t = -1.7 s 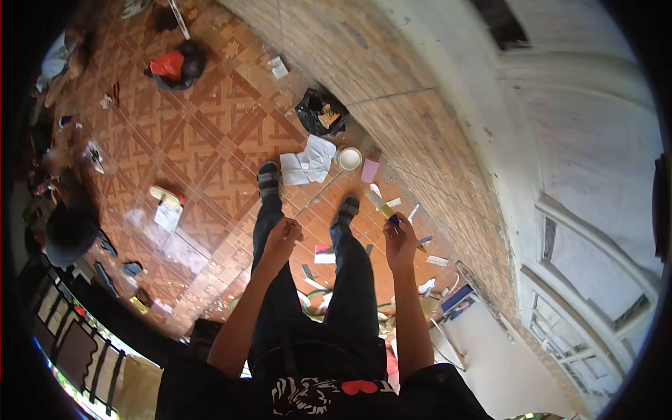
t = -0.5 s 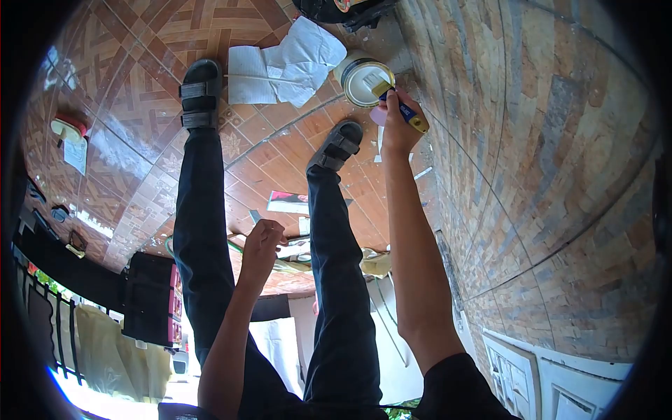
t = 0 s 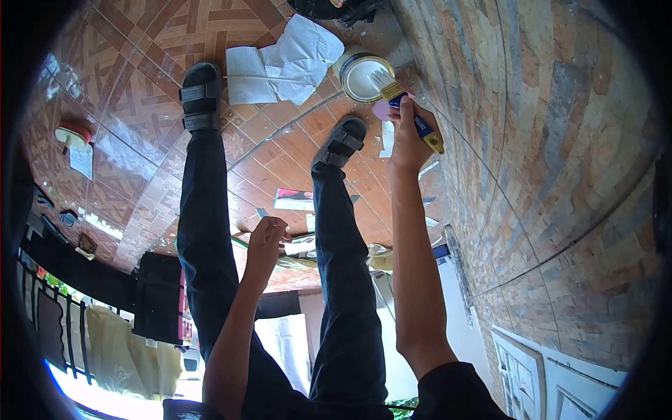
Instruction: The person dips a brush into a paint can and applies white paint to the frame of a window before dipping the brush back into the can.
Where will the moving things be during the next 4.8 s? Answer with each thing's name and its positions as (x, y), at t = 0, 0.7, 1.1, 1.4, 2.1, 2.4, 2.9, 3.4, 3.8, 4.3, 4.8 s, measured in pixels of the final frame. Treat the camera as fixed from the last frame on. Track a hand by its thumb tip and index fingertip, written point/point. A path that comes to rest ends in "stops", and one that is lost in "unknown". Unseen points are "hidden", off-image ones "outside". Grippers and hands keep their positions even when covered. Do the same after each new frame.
blue and yellow paintbrush: (405, 107) (390, 96) (396, 121) (393, 131) (395, 135) (388, 103) (389, 103) (393, 107) (397, 115) (391, 131) (398, 126)
right hand: (405, 100)/(405, 100) (389, 83)/(387, 86) (398, 110)/(395, 113) (394, 123)/(392, 126) (399, 126)/(396, 129) (387, 91)/(386, 95) (390, 92)/(388, 94) (395, 97)/(391, 99) (399, 105)/(395, 108) (394, 124)/(389, 126) (400, 116)/(396, 118)

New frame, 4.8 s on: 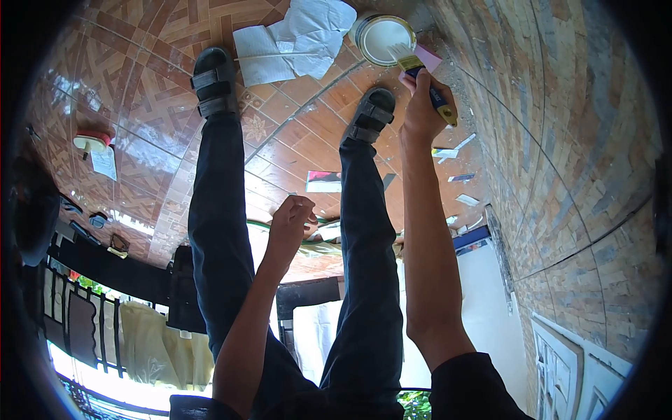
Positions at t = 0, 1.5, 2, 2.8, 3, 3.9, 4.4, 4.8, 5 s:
blue and yellow paintbrush: (425, 84) (419, 85) (417, 91) hidden hidden outside outside outside outside
left hand: (308, 205)/(313, 206) (309, 203)/(312, 206) (308, 204)/(312, 207) outside unknown
right hand: (426, 72)/(422, 75) (421, 71)/(417, 76) (419, 83)/(416, 89) unknown

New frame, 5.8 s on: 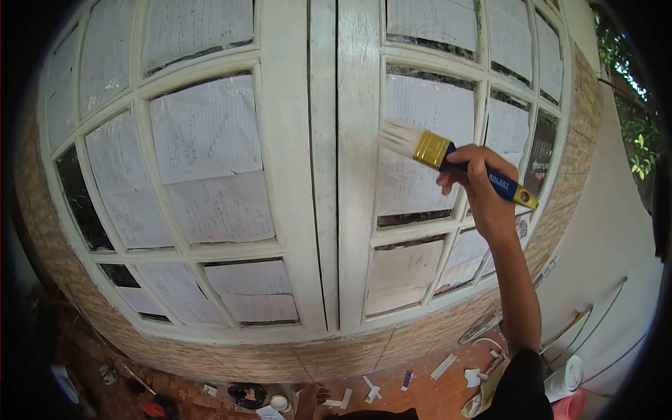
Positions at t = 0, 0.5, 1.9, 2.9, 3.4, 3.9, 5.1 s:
blue and yellow paintbrush: (458, 162) (425, 153) (412, 71) (385, 130) (369, 298) (388, 155) (390, 204)
left hand: (317, 384)/(323, 384) (288, 379)/(295, 379) (294, 376)/(301, 377) (296, 377)/(302, 378) stops
right hand: (467, 158)/(449, 161) (404, 146)/(404, 138) (390, 73)/(388, 65) (369, 134)/(369, 121) (374, 301)/(369, 298) (388, 164)/(376, 150) (380, 207)/(387, 207)

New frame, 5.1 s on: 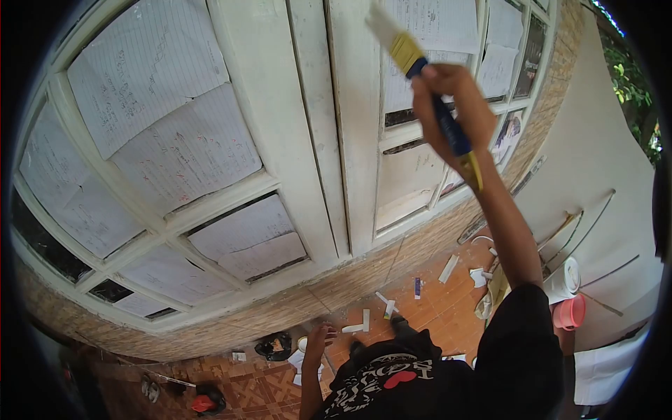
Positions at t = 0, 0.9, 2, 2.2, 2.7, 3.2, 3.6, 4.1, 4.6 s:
blue and yellow paintbrush: (428, 89) (382, 160) (377, 225) (393, 162) (410, 243) (454, 226) (455, 225) (442, 249) (393, 298)
left hand: (324, 327)/(329, 325) (325, 325)/(331, 323) (334, 332)/(339, 330) (338, 322)/(342, 321) (353, 309)/(360, 309) (442, 272)/(425, 252) (480, 265)/(444, 242) (468, 283)/(429, 273) (409, 370)/(404, 377)
right hand: (414, 95)/(426, 93) (381, 166)/(385, 164) (373, 228)/(376, 225) (385, 165)/(392, 168) (413, 241)/(414, 242) (461, 223)/(457, 222) (465, 219)/(461, 221) (449, 239)/(451, 245) (398, 290)/(400, 301)

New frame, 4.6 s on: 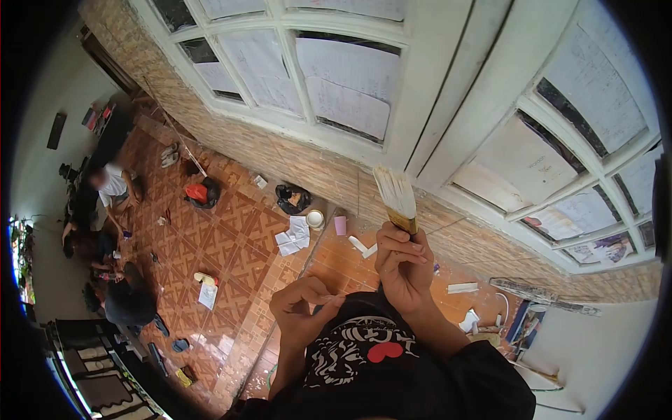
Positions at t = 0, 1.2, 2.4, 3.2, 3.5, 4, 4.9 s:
blue and yellow paintbrush: (404, 223) hidden (284, 176) (292, 206) (308, 212) (312, 215) (311, 217)
left hand: (340, 299)/(329, 298) (79, 220)/(82, 229) (141, 201)/(151, 211) (228, 233)/(232, 235) (266, 235)/(269, 239) (287, 248)/(288, 254) (287, 252)/(288, 257)
right hand: (415, 221)/(406, 231) (285, 175)/(281, 181) (290, 176)/(285, 180) (295, 200)/(296, 203) (308, 209)/(309, 210) (311, 213)/(311, 215) (311, 214)/(311, 216)

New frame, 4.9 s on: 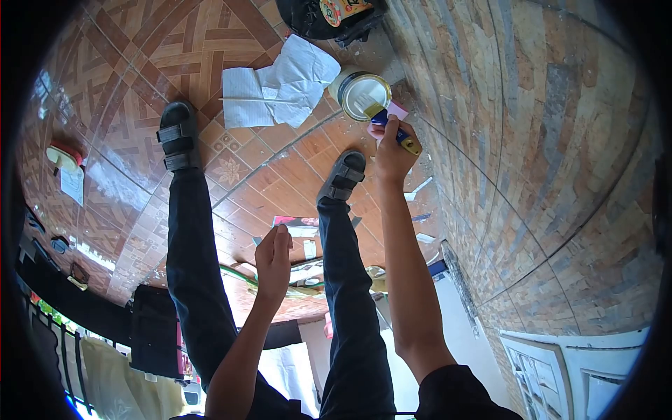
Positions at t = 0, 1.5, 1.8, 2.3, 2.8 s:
right hand: (393, 117)/(386, 119) (395, 115)/(389, 113) (388, 113)/(382, 112) (393, 116)/(387, 115) (401, 130)/(396, 128)

